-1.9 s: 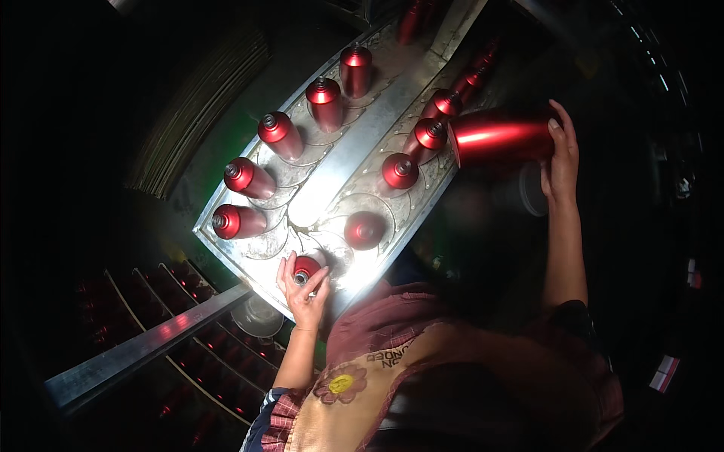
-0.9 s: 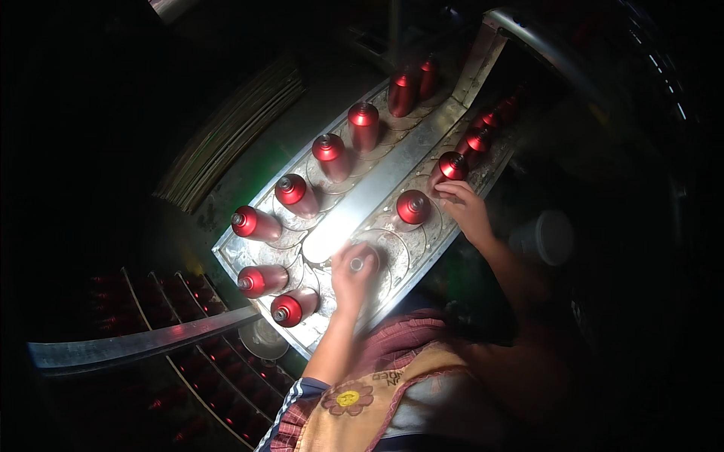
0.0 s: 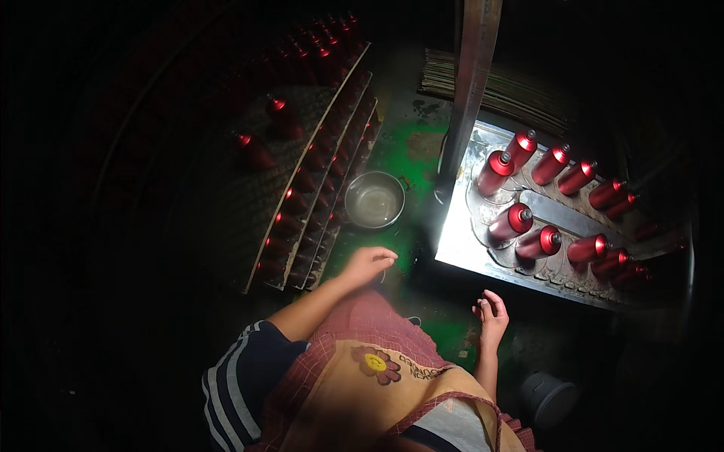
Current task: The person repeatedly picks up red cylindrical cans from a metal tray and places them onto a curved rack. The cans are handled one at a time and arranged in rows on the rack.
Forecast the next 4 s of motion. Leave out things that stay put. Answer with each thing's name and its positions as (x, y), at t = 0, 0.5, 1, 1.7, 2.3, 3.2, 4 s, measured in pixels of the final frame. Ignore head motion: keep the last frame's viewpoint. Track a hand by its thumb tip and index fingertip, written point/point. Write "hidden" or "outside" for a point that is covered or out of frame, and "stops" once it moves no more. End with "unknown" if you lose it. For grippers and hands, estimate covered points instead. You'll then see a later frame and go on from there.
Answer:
red metal can: hidden hidden (244, 110) (210, 187) (208, 186) (327, 169) (327, 190)
red metal can: hidden hidden hidden (250, 97) (231, 84) (358, 103) (417, 235)
left hand: (392, 261)/(395, 257) (220, 158)/(220, 153) (248, 106)/(243, 95) (213, 185)/(207, 171) (213, 184)/(205, 174) (317, 164)/(331, 161) (328, 166)/(345, 177)
right hand: (484, 300)/(486, 291) (345, 197)/(342, 191) (350, 203)/(344, 192) (245, 100)/(240, 89) (234, 80)/(233, 67) (365, 110)/(345, 115) (439, 212)/(428, 203)

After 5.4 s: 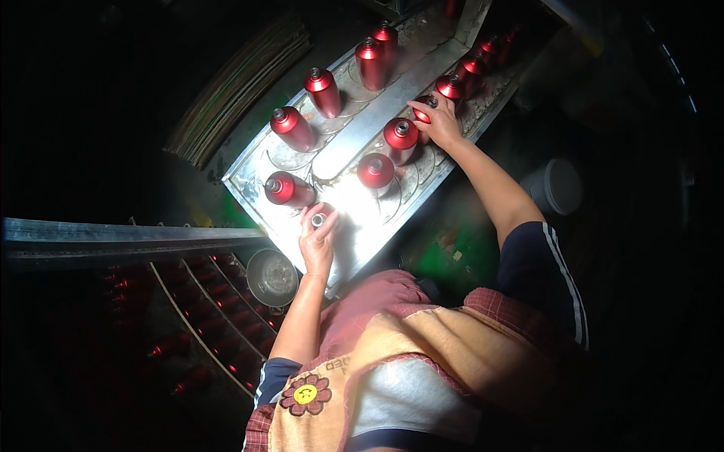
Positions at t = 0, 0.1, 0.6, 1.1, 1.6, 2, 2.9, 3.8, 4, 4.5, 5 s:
red metal can: (321, 219) (331, 209) (385, 161) (402, 131) hidden hidden hidden hidden hidden hidden hidden
red metal can: (425, 113) (433, 102) (443, 97) (451, 79) hidden hidden hidden hidden hidden hidden hidden
red metal can: (192, 381) (192, 381) (192, 381) (192, 381) (217, 359) (219, 358) (276, 319) (241, 154) (260, 157) (299, 163) (284, 240)
red metal can: (171, 346) (171, 346) (171, 346) (171, 346) (171, 346) (189, 310) (349, 36) (289, 122) stops
red metal can: hidden hidden hidden hidden hidden hidden (483, 57) (486, 49) (498, 51) (520, 44) hidden
left hand: (337, 225)/(338, 213) (348, 214)/(349, 202) (393, 180)/(400, 161) (337, 236)/(338, 227) (189, 383)/(180, 382) (195, 367)/(183, 365) (266, 339)/(246, 328) (224, 142)/(202, 126) (246, 146)/(226, 135) (326, 161)/(316, 146) (254, 282)/(250, 272)
right hand: (417, 121)/(410, 102) (428, 107)/(422, 89) (439, 88)/(445, 81) (452, 86)/(452, 77) (208, 287)/(187, 284) (179, 343)/(167, 343) (366, 27)/(354, 14) (480, 34)/(486, 33) (495, 34)/(500, 34) (532, 75)/(538, 64) (273, 229)/(267, 200)

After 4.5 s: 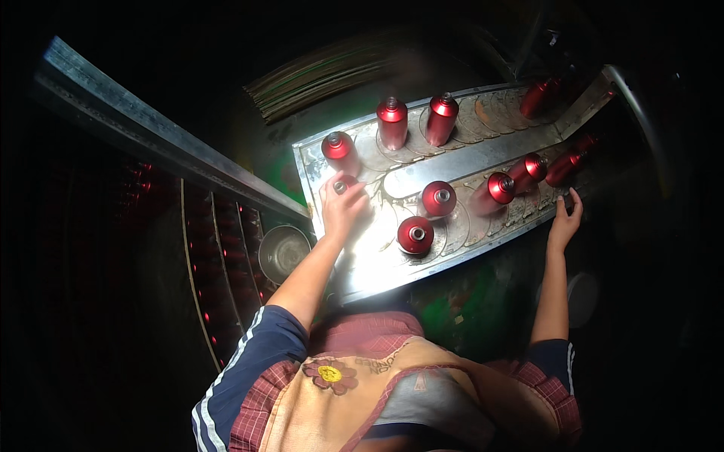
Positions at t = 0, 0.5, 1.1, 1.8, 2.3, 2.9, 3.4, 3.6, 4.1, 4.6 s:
red metal can: (345, 192) (309, 248) (427, 226) (447, 205) (447, 205) hidden hidden hidden hidden hidden
red metal can: hidden hidden (461, 187) (522, 163) (560, 166) hidden hidden hidden hidden hidden
left hand: (366, 200)/(364, 185) (258, 267)/(258, 257) (203, 273)/(204, 267) (261, 308)/(264, 305) (270, 309)/(272, 305) (227, 261)/(224, 252) (216, 253)/(216, 244) (218, 248)/(218, 243) (268, 133)/(272, 130) (299, 110)/(304, 110)
right hand: (562, 197)/(571, 189) (305, 235)/(312, 211) (433, 231)/(457, 228) (527, 154)/(534, 148) (563, 153)/(572, 153) (488, 173)/(495, 151) (294, 134)/(328, 100) (304, 147)/(345, 98) (253, 186)/(322, 124) (242, 125)/(332, 146)

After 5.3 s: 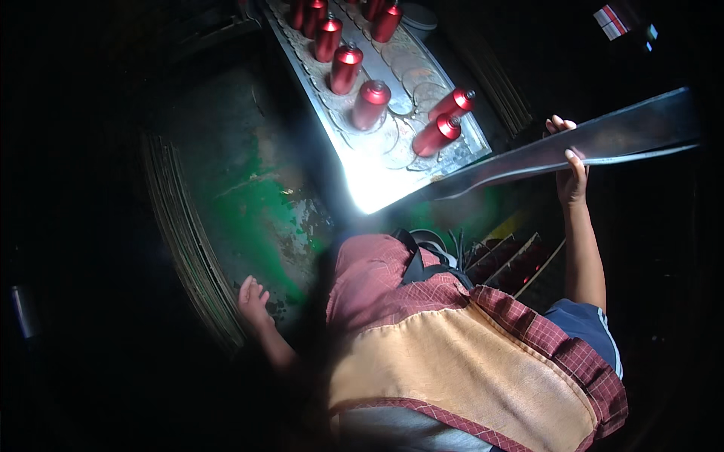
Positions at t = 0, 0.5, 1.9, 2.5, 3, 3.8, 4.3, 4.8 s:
red metal can: hidden hidden (316, 447) (299, 433) (412, 329) (504, 382) (513, 375) (512, 375)
red metal can: hidden hidden (405, 430) (397, 417) (450, 248) (539, 289) (539, 342) (545, 342)
left hand: (252, 283)/(250, 277) (217, 188)/(217, 184) (372, 367)/(395, 382) (376, 414)/(384, 432) (465, 260)/(459, 268) (565, 286)/(571, 285) (546, 348)/(558, 353) (422, 408)/(427, 428)
right hand: (570, 153)/(563, 120) (578, 169)/(570, 139) (298, 451)/outside (289, 444)/outside (425, 364)/(435, 353) (510, 406)/(520, 408) (520, 361)/(533, 370) (359, 435)/(376, 448)

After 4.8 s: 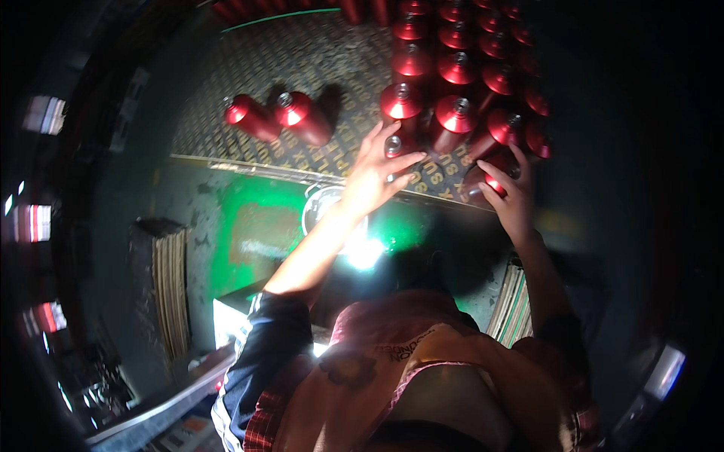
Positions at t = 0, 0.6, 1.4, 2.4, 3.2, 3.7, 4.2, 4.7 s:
red metal can: (395, 153) (307, 221) (267, 230) outside (226, 416) hidden hidden hidden
red metal can: (491, 177) (405, 221) (331, 197) (290, 423) (271, 404) (280, 413) hidden hidden
red metal can: hidden hidden hidden hidden hidden hidden (563, 187) (550, 138)
left hand: (409, 178)/(420, 155) (270, 206)/(279, 195) (279, 241)/(291, 235) outside/(297, 451) (219, 410)/(212, 410) (265, 447)/(259, 445) (360, 344)/(363, 336) (430, 112)/(433, 82)
right hand: (485, 191)/(483, 168) (433, 178)/(416, 174) (370, 186)/(352, 201) (296, 396)/(282, 393) (306, 375)/(286, 374) (334, 367)/(320, 367) (483, 299)/(478, 291) (529, 147)/(531, 121)

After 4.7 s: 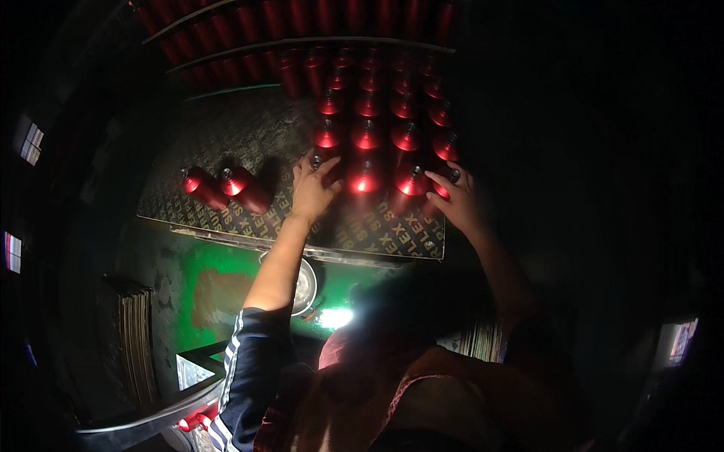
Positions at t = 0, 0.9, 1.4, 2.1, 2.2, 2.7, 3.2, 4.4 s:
red metal can: (322, 172) (240, 298) (218, 301) (169, 230) (168, 210) (175, 199) stops
red metal can: (443, 186) (300, 264) (243, 250) (289, 215) (286, 198) stops
red metal can: hidden hidden hidden hidden hidden (354, 177) (367, 181) (223, 308)
red metal can: hidden hidden hidden hidden hidden (397, 178) (412, 184) (244, 286)
left hand: (337, 184)/(336, 159) (220, 297)/(230, 283) (220, 300)/(228, 285) (148, 227)/(143, 221) (162, 203)/(152, 195) (179, 200)/(174, 189) (378, 200)/(381, 180) (228, 298)/(239, 287)
right hand: (432, 198)/(430, 174) (312, 244)/(296, 246) (244, 252)/(230, 267) (298, 199)/(291, 183) (289, 204)/(278, 189) (334, 209)/(323, 191) (404, 203)/(399, 186) (244, 267)/(235, 277)

